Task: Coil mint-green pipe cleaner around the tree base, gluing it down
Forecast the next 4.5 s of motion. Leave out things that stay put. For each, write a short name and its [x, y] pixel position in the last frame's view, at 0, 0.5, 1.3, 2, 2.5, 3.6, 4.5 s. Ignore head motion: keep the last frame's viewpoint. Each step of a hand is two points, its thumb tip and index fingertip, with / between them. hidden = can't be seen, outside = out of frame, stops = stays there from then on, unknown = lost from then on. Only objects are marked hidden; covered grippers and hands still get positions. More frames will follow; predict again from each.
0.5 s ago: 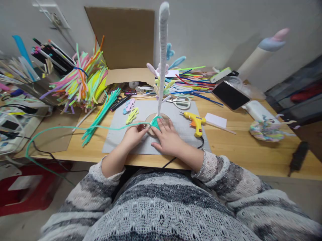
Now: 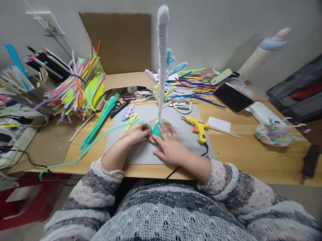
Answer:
long mint-green pipe cleaner: [93, 144] [99, 154] [100, 152] stops
right hand: [154, 152]/[152, 136] [167, 130]/[166, 129] [175, 132]/[157, 121] [175, 126]/[151, 129] [176, 132]/[151, 131] [178, 131]/[154, 124] [180, 124]/[160, 120]

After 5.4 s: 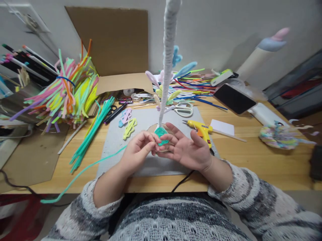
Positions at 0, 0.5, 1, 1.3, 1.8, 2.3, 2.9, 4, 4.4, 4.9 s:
left hand: [157, 143]/[154, 145] [159, 148]/[156, 146] [151, 150]/[149, 155] [156, 157]/[153, 155] [99, 161]/[95, 166] [125, 160]/[113, 137] [178, 157]/[178, 152] [170, 156]/[173, 159] [148, 171]/[144, 178] [146, 167]/[148, 165]
right hand: [190, 127]/[166, 126] [189, 137]/[163, 133] [187, 147]/[161, 135] [187, 146]/[161, 134] [185, 142]/[163, 138] [185, 157]/[183, 161] [181, 155]/[175, 157] [171, 153]/[171, 158] [234, 149]/[240, 157] [199, 140]/[205, 146]

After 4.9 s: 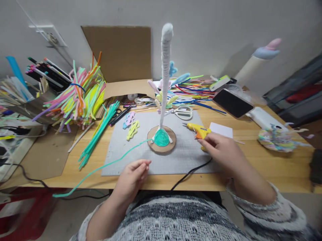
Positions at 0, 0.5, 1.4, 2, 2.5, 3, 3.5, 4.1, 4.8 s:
left hand: [147, 164]/[149, 163] [162, 161]/[166, 159] [166, 166]/[162, 167] [164, 167]/[164, 171] [161, 167]/[155, 175] [168, 159]/[167, 156] [165, 164]/[163, 166] [160, 162]/[161, 162] [139, 171]/[133, 180]
right hand: [197, 141]/[203, 147] [168, 162]/[166, 161] [169, 167]/[171, 170] [167, 164]/[167, 169] [186, 149]/[190, 155] [170, 155]/[171, 160] [166, 163]/[166, 165] [163, 169]/[154, 159] [206, 146]/[209, 150]

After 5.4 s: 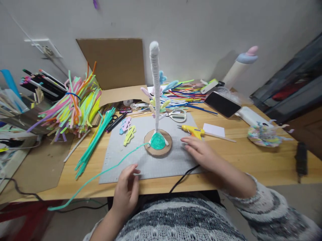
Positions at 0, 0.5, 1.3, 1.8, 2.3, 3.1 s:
left hand: [136, 178]/[136, 166] [139, 178]/[140, 168] [154, 179]/[160, 175] stops
right hand: [186, 145]/[180, 141] [172, 168]/[167, 152] [184, 175]/[189, 181] [179, 168]/[176, 166] [169, 159]/[167, 159] [184, 151]/[184, 154]

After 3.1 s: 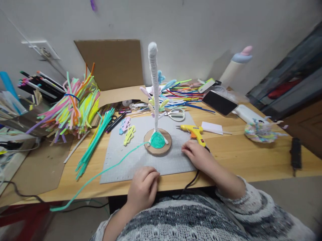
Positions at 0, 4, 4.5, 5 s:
yellow hot glue gun: [195, 132] [218, 125] [219, 133] [220, 142]
right hand: [183, 149]/[183, 152] [223, 130]/[213, 131] unknown

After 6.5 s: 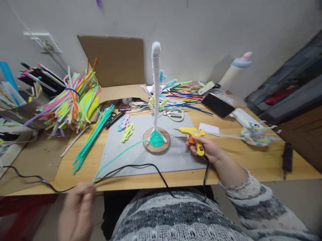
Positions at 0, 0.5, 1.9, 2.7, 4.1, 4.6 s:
yellow hot glue gun: [196, 136] [196, 136] [177, 131] stops
right hand: [190, 137]/[188, 140] [192, 135]/[190, 142] [174, 129]/[170, 132] [173, 130]/[171, 135] [172, 132]/[170, 136] [172, 133]/[170, 136]

